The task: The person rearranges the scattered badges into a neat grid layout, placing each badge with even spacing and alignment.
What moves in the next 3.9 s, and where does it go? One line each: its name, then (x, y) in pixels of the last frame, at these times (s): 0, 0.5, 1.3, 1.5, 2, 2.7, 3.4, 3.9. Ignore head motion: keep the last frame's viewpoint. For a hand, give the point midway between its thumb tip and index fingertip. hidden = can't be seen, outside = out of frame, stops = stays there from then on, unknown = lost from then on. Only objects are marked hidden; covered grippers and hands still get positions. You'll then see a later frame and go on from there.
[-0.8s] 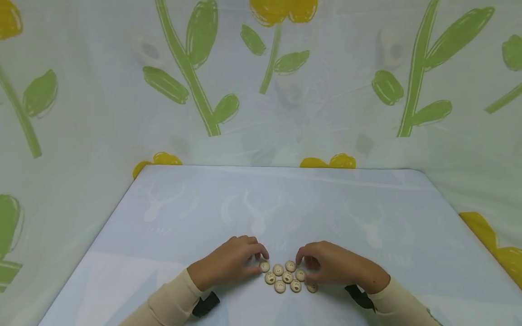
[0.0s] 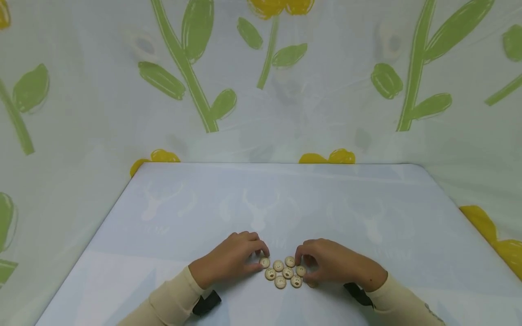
round cream badge: (301, 271) (301, 270) (301, 271) (301, 269) (302, 254) (290, 238) stops
right hand: (298, 276) (299, 274) (298, 274) (298, 273) (300, 259) (288, 241) stops

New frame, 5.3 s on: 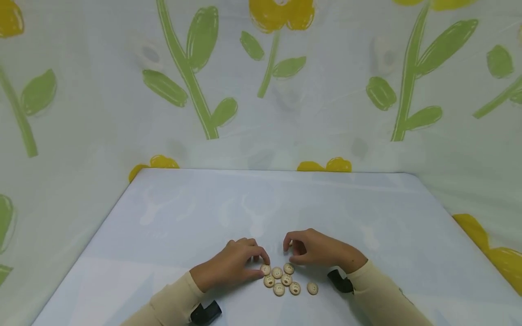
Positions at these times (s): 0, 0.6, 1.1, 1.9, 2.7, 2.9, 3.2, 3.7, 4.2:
round cream badge: (289, 269) (289, 269) (289, 268) (288, 268) (288, 265) (288, 263) (290, 259) (292, 254) (295, 247)
right hand: (287, 258) (288, 271) (289, 272) (287, 272) (288, 268) (288, 267) (289, 263) (290, 257) (294, 251)

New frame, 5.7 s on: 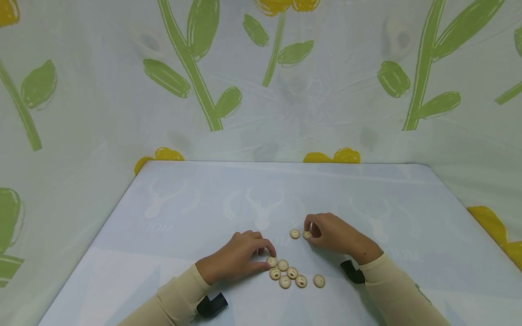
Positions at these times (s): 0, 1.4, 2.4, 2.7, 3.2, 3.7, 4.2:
right hand: (306, 238) (306, 237) (300, 251) (296, 257) (294, 267) (292, 271) (289, 275)

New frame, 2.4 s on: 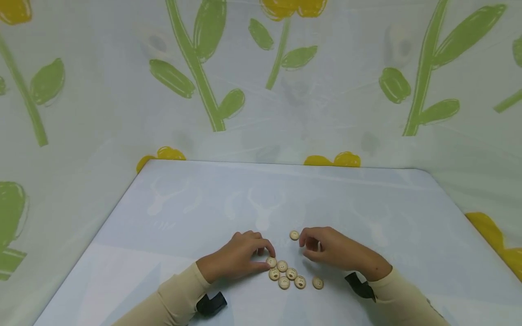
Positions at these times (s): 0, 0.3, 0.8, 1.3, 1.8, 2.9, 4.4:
round cream badge with dark mark: (291, 273) (291, 273) (291, 273) (291, 273) (291, 273) (294, 273) (317, 242)
right hand: (301, 253) (297, 258) (294, 268) (292, 272) (290, 276) (292, 276) (315, 245)

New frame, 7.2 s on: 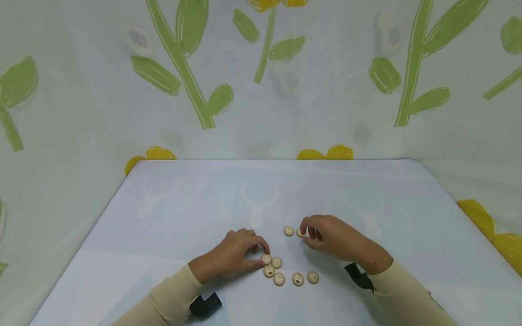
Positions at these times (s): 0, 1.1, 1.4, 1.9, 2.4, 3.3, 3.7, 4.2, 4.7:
round cream badge with dark mark: (298, 279) (298, 279) (298, 279) (297, 280) (297, 279) (295, 280) (296, 279) (298, 274) (303, 264)
right hand: (303, 241) (294, 273) (294, 279) (295, 282) (296, 282) (293, 284) (294, 282) (296, 277) (302, 269)

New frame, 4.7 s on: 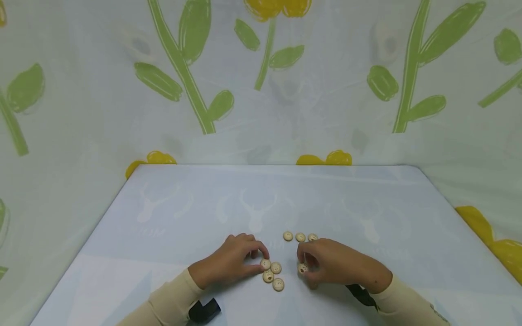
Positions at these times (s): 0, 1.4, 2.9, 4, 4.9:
round cream badge with dark mark: (303, 268) (318, 243) (325, 238) stops
right hand: (302, 273) (318, 247) (325, 241) stops

